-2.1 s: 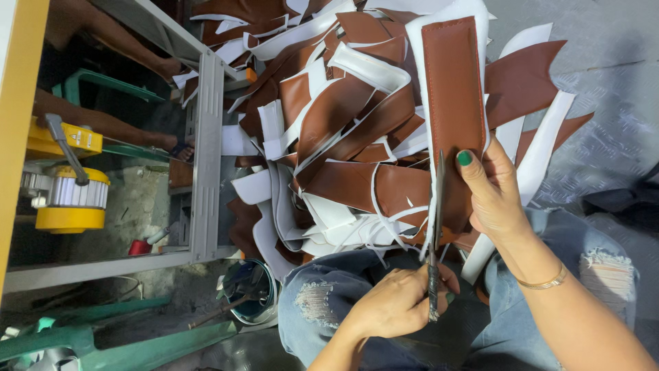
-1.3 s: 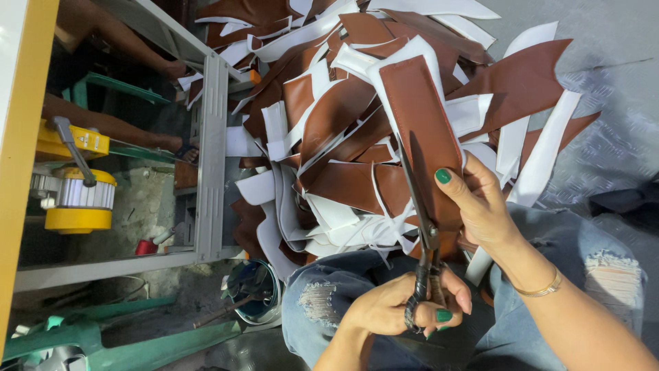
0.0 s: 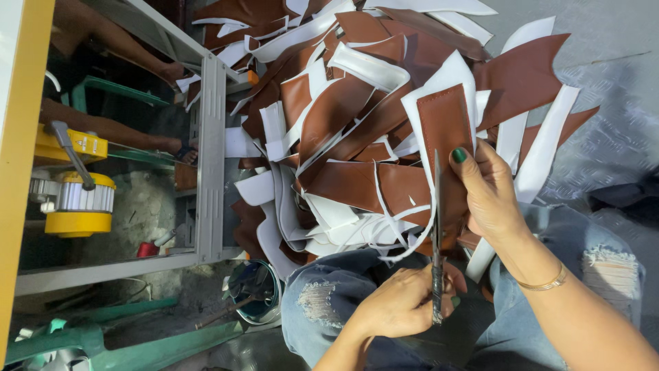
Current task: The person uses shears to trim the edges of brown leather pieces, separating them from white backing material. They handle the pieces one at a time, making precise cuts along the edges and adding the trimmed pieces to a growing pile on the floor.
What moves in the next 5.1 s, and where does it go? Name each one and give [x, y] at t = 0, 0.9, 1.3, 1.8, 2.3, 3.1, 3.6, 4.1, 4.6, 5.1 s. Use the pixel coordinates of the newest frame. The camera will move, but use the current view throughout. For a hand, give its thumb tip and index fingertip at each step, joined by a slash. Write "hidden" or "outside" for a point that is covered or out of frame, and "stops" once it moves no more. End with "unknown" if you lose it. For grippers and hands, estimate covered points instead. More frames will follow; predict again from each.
large dark metal shears: [437, 245] [433, 243] [415, 242] [404, 236] [395, 231] [315, 183] [367, 219] [408, 249] [408, 252] [408, 256]
long brown leather strip with white backing: [449, 160] [435, 168] [421, 184] [420, 189] [415, 195] [407, 200] [441, 171] [438, 175] stops
left hand: [450, 306]/[454, 291] [448, 324]/[461, 324] [436, 316]/[450, 313] [426, 310]/[441, 307] [414, 302]/[436, 297] [369, 179]/[376, 193] [408, 268]/[408, 260] [422, 331]/[451, 305] [419, 333]/[447, 315] [426, 331]/[443, 329]
right hand: [460, 154]/[449, 146] [443, 170]/[428, 159] [429, 185]/[416, 169] [425, 194]/[411, 182] [421, 201]/[408, 188] [444, 177]/[431, 203] [442, 159]/[438, 131] [435, 171]/[431, 141] stops

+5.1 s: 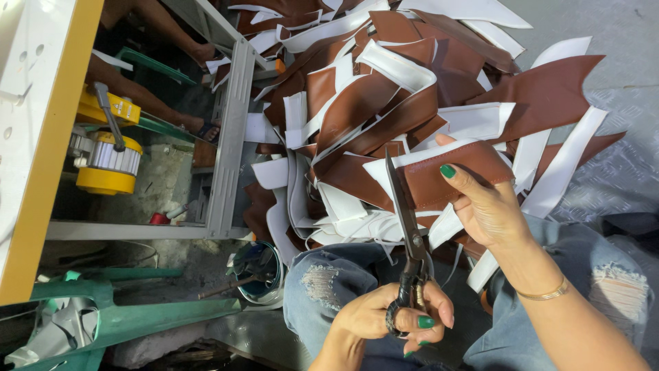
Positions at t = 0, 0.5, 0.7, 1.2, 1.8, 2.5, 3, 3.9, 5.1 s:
large dark metal shears: [414, 249] [404, 239] [403, 241] [409, 241] [376, 239] [357, 276] [422, 289] [422, 280] [420, 266]
long brown leather strip with white backing: [456, 175] [451, 175] [448, 179] [451, 180] [478, 164] [402, 69] [423, 131] [428, 152] [423, 154]
left hand: [424, 322]/[441, 323] [419, 310]/[436, 309] [407, 315]/[439, 303] [416, 316]/[444, 303] [401, 299]/[414, 292] [369, 341]/[390, 326] [429, 358]/[444, 343] [422, 346]/[446, 342] [419, 333]/[446, 332]
right hand: [450, 171]/[449, 142] [445, 177]/[438, 147] [440, 181]/[437, 149] [439, 183]/[437, 152] [465, 176]/[469, 141] [409, 130]/[380, 86] [452, 171]/[447, 172] [437, 196]/[434, 186] [432, 203]/[429, 198]

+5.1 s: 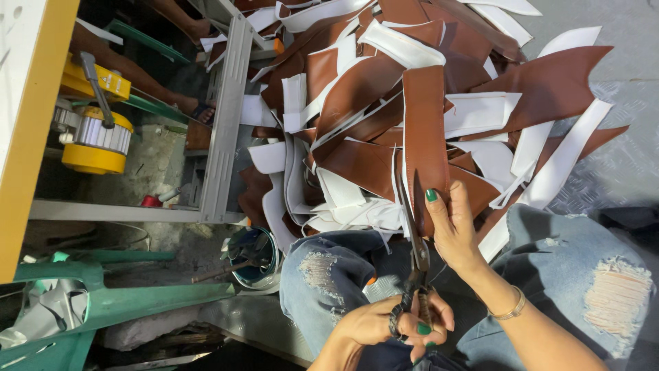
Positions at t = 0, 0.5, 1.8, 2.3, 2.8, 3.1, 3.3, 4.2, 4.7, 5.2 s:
large dark metal shears: [419, 260] [420, 261] [428, 281] [424, 273] [415, 265] [416, 277] [419, 280] [430, 286] [431, 286] [427, 272]
long brown leather strip with white backing: [425, 144] [428, 147] [436, 167] [435, 173] [424, 181] [436, 188] [443, 193] [453, 194] [451, 195] [443, 194]
left hand: [417, 328]/[443, 327] [428, 329]/[441, 329] [429, 349]/[439, 349] [423, 336]/[439, 341] [419, 325]/[433, 324] [411, 334]/[422, 334] [421, 336]/[431, 335] [435, 346]/[448, 344] [435, 350]/[442, 351] [430, 330]/[440, 339]
right hand: [432, 196]/[429, 191] [432, 199]/[430, 183] [447, 178]/[440, 174] [445, 184]/[438, 182] [432, 198]/[431, 196] [450, 166]/[440, 164] [449, 172]/[448, 160] [460, 174]/[453, 166] [457, 174]/[448, 176] [448, 183]/[443, 178]

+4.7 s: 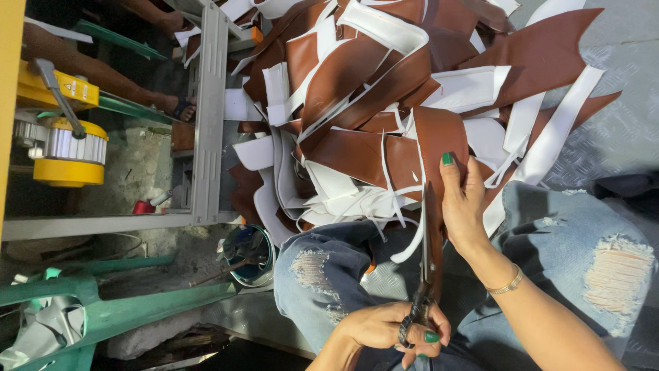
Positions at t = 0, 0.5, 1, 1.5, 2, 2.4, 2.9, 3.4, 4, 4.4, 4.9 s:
large dark metal shears: [425, 276] [420, 263] [412, 253] [405, 254] [422, 269] [422, 270] [423, 274] [423, 268] stops
long brown leather strip with white backing: [441, 180] [432, 180] [422, 195] [427, 201] [458, 178] [457, 180] [457, 184] [455, 182] [471, 176] [469, 178] [453, 189]
left hand: [432, 342]/[440, 341] [425, 323]/[437, 331] [417, 312]/[435, 314] [410, 314]/[419, 315] [418, 331]/[430, 322] [418, 333]/[432, 329] [421, 344]/[435, 340] [418, 335]/[436, 330] [419, 324]/[428, 310] [422, 330]/[433, 321] [430, 342]/[444, 336]
right hand: [446, 158]/[438, 160] [436, 169]/[432, 162] [425, 180]/[425, 175] [451, 162]/[424, 165] [472, 143]/[461, 134] [475, 144]/[464, 141] [473, 144]/[463, 141] [470, 150]/[460, 143] [488, 152]/[480, 138] [485, 153]/[478, 143] [465, 165]/[461, 151]

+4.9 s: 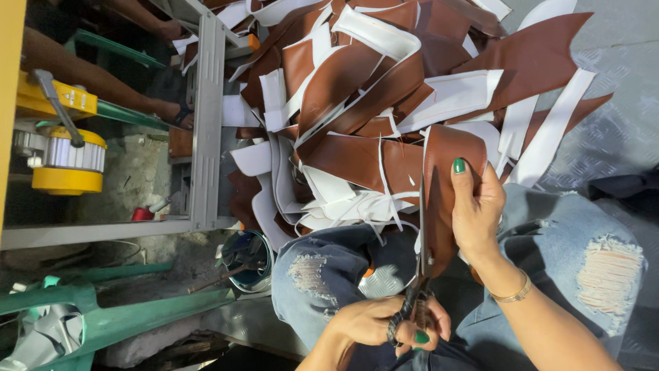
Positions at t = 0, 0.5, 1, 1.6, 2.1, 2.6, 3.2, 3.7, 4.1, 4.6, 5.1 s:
large dark metal shears: [420, 270] [424, 266] [411, 254] [400, 265] [416, 258] [424, 262] [426, 259] [419, 248] [421, 251] [419, 253] [398, 275]
long brown leather strip with white backing: [447, 191] [446, 192] [438, 191] [488, 130] [468, 149] [469, 148] [472, 146] [458, 125] [456, 133] [467, 134] [435, 143]
left hand: [427, 344]/[440, 337] [425, 341]/[435, 346] [421, 320]/[433, 317] [395, 324]/[403, 300] [402, 311]/[395, 286] [419, 319]/[431, 301] [421, 313]/[431, 304] [416, 309]/[422, 291] [413, 304]/[422, 292] [407, 306]/[411, 285] [398, 320]/[399, 296]
right hand: [459, 167]/[454, 153] [459, 167]/[455, 152] [446, 173]/[444, 155] [490, 156]/[476, 138] [466, 182]/[455, 164] [466, 179]/[455, 170] [474, 167]/[462, 151] [461, 172]/[463, 139] [465, 178]/[459, 139] [474, 159]/[471, 153] [445, 166]/[441, 159]

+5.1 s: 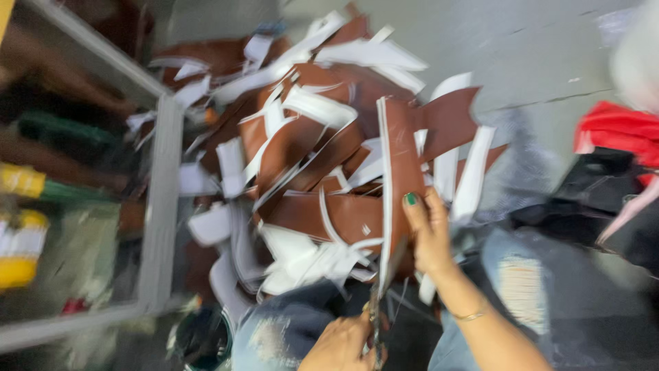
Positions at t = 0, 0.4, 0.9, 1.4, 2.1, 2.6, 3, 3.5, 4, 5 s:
large dark metal shears: [375, 304] [358, 317] [398, 281] [396, 276] [400, 283] [403, 288] [398, 275] stops
long brown leather strip with white backing: [401, 180] [368, 201] [441, 167] [439, 166] [425, 179] [421, 181] [410, 186] [404, 190] stops
left hand: [377, 350]/[376, 326] [361, 356]/[364, 340] [391, 328]/[390, 308] [385, 324]/[378, 308] [396, 342]/[406, 329] [408, 360]/[418, 353] [399, 351]/[417, 342] [399, 353]/[423, 344] [402, 346]/[422, 334] [408, 345]/[422, 338]
right hand: [410, 200]/[406, 194] [379, 218]/[373, 211] [448, 180]/[442, 183] [445, 180]/[442, 183] [432, 187]/[430, 192] [425, 188]/[423, 189] [412, 198]/[413, 201] [407, 202]/[408, 201] [403, 208]/[408, 205] [409, 204]/[402, 192]

